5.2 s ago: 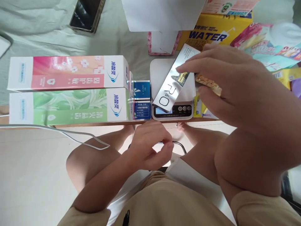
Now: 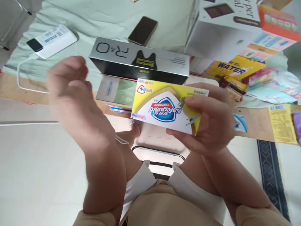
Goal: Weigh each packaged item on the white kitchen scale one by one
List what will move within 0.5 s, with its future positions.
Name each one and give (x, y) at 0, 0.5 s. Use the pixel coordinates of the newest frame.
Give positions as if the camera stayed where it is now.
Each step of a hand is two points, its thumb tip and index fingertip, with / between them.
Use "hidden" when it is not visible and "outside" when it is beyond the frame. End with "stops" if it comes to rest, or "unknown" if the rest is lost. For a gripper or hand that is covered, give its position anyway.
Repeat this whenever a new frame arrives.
yellow Safeguard soap box: (168, 107) (153, 97)
right hand: (170, 124)/(178, 103) (153, 115)/(137, 87)

